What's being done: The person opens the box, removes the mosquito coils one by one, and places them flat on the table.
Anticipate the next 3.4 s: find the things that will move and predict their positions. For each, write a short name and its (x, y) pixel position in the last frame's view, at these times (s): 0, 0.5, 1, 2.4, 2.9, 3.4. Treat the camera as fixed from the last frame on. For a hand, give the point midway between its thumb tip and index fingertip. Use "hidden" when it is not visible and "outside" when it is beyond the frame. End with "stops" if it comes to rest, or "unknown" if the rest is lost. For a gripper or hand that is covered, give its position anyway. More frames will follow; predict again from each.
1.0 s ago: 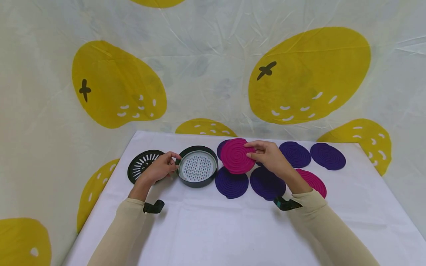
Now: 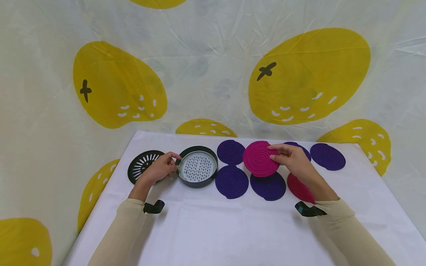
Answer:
pink mosquito coil: (261, 159) (274, 161) (290, 164) (326, 174) (337, 178) (344, 182)
right hand: (274, 154) (288, 155) (304, 158) (341, 167) (352, 170) (357, 172)

